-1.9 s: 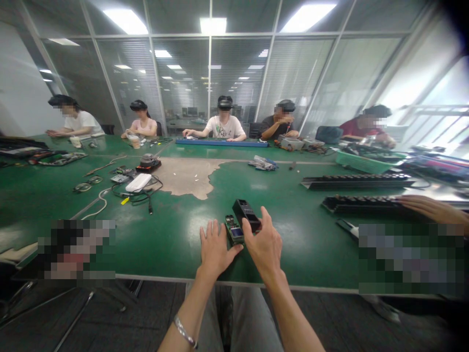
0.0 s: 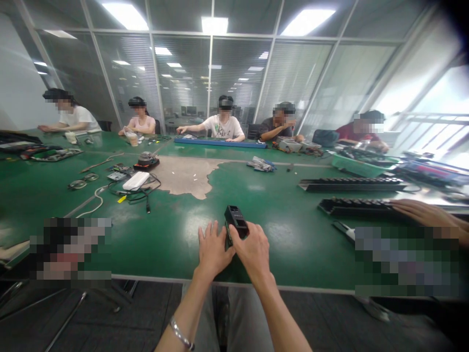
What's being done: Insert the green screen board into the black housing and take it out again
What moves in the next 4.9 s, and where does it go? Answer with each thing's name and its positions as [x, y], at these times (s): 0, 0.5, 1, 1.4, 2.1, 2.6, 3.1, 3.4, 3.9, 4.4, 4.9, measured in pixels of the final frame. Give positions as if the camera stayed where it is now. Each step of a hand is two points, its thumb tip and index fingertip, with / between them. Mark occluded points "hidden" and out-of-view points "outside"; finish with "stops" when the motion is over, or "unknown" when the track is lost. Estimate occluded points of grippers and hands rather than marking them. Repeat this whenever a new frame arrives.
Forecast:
black plastic housing: [237, 222] [234, 228] [235, 231] [235, 231] [235, 228] [256, 223] [251, 229] [252, 229] [245, 221] [237, 223] [235, 229]
left hand: [234, 246]/[227, 227] [227, 242]/[223, 225] [241, 249]/[223, 224] [244, 253]/[223, 223] [234, 250]/[228, 229] [240, 248]/[228, 228] [239, 244]/[230, 228] [238, 245]/[228, 228] [236, 245]/[229, 229] [232, 244]/[229, 228] [230, 245]/[222, 224]
right hand: [234, 226]/[241, 226] [231, 234]/[239, 235] [261, 239]/[259, 229] [255, 250]/[263, 237] [234, 231]/[240, 234] [256, 226]/[260, 227] [251, 236]/[258, 233] [252, 238]/[260, 233] [246, 225]/[250, 226] [236, 226]/[242, 229] [233, 237]/[242, 233]

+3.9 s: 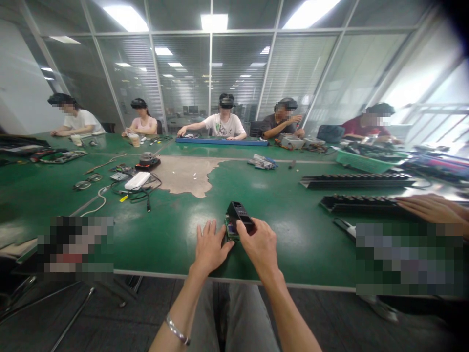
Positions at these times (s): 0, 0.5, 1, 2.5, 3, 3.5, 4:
black plastic housing: [241, 218] [234, 220] [232, 226] [251, 227] [252, 229] [251, 224] [237, 219]
right hand: [241, 222]/[246, 223] [232, 223]/[238, 226] [229, 234]/[238, 230] [249, 234]/[264, 224] [254, 236]/[263, 235] [252, 230]/[261, 231] [232, 224]/[244, 225]

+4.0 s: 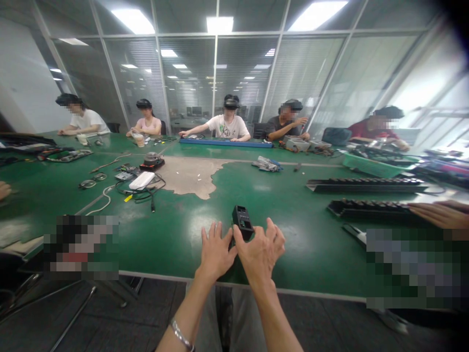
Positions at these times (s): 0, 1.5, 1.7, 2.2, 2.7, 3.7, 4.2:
black plastic housing: [243, 222] [241, 231] [241, 231] [241, 231] [241, 231] [261, 223] [258, 231]
left hand: [238, 245]/[233, 228] [226, 232]/[228, 226] [225, 229]/[224, 228] [223, 229]/[221, 231] [217, 230]/[219, 231] [242, 253]/[231, 228] [241, 248]/[235, 231]
right hand: [239, 227]/[251, 229] [281, 242]/[294, 262] [305, 239]/[309, 262] [372, 259]/[362, 286] [293, 237]/[286, 249] [259, 229]/[267, 226] [258, 238]/[270, 232]

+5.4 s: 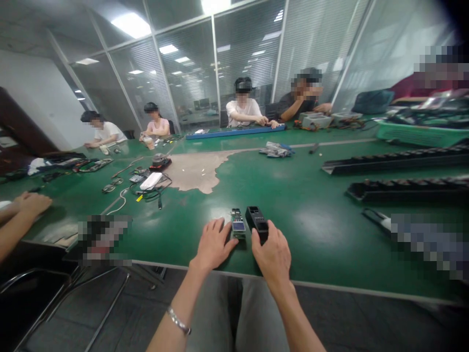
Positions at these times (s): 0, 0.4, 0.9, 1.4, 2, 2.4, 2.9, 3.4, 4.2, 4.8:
black plastic housing: [257, 224] [243, 215] [239, 217] [238, 223] [240, 227] [238, 223] [236, 218] [258, 219] [257, 220] [255, 217]
left hand: [237, 239]/[234, 223] [234, 239]/[232, 223] [230, 239]/[229, 222] [230, 238]/[226, 221] [230, 238]/[229, 222] [226, 239]/[230, 222] [229, 240]/[228, 221] [234, 239]/[227, 220] [239, 239]/[233, 225] [236, 229]/[230, 216]
right hand: [257, 230]/[269, 220] [240, 221]/[249, 209] [231, 224]/[243, 212] [232, 228]/[242, 216] [229, 234]/[249, 219] [224, 227]/[241, 221] [229, 220]/[237, 219] [253, 223]/[263, 220] [250, 227]/[264, 217] [252, 216]/[266, 206]

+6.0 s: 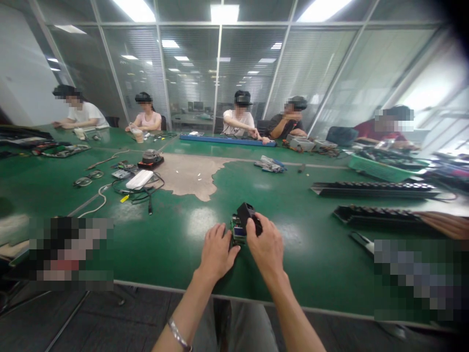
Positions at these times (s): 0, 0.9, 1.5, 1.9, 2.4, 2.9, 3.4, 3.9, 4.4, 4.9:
black plastic housing: [250, 219] [238, 225] [240, 232] [239, 228] [239, 224] [259, 226] [259, 230] [258, 230] [243, 219] [238, 220]
left hand: [238, 247]/[234, 235] [233, 247]/[224, 220] [232, 248]/[225, 220] [230, 245]/[227, 225] [233, 246]/[230, 228] [238, 244]/[231, 230] [236, 242]/[231, 229] [238, 245]/[231, 229] [235, 246]/[230, 231] [232, 245]/[225, 220]
right hand: [253, 221]/[256, 214] [236, 230]/[242, 221] [235, 240]/[253, 225] [237, 232]/[247, 222] [240, 228]/[246, 219] [262, 229]/[268, 221] [257, 236]/[271, 224] [259, 235]/[266, 225] [245, 222]/[250, 213] [237, 225]/[243, 216]

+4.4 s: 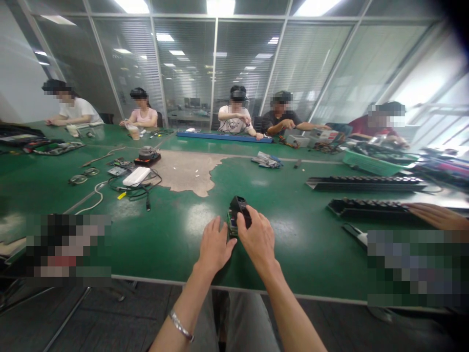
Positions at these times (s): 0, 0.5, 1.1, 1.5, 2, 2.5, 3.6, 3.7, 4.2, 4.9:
black plastic housing: [240, 212] [236, 213] [235, 220] [235, 220] [235, 219] [253, 210] [253, 222] stops
left hand: [233, 239]/[228, 224] [230, 238]/[223, 215] [229, 233]/[221, 211] [228, 238]/[223, 217] [228, 240]/[228, 221] stops
right hand: [243, 215]/[247, 207] [235, 218]/[240, 210] [232, 225]/[238, 215] [232, 223]/[246, 214] [233, 220]/[242, 208] [253, 213]/[260, 202] [259, 222]/[273, 206] [258, 223]/[276, 207] [287, 228]/[304, 213] [312, 225]/[290, 226]

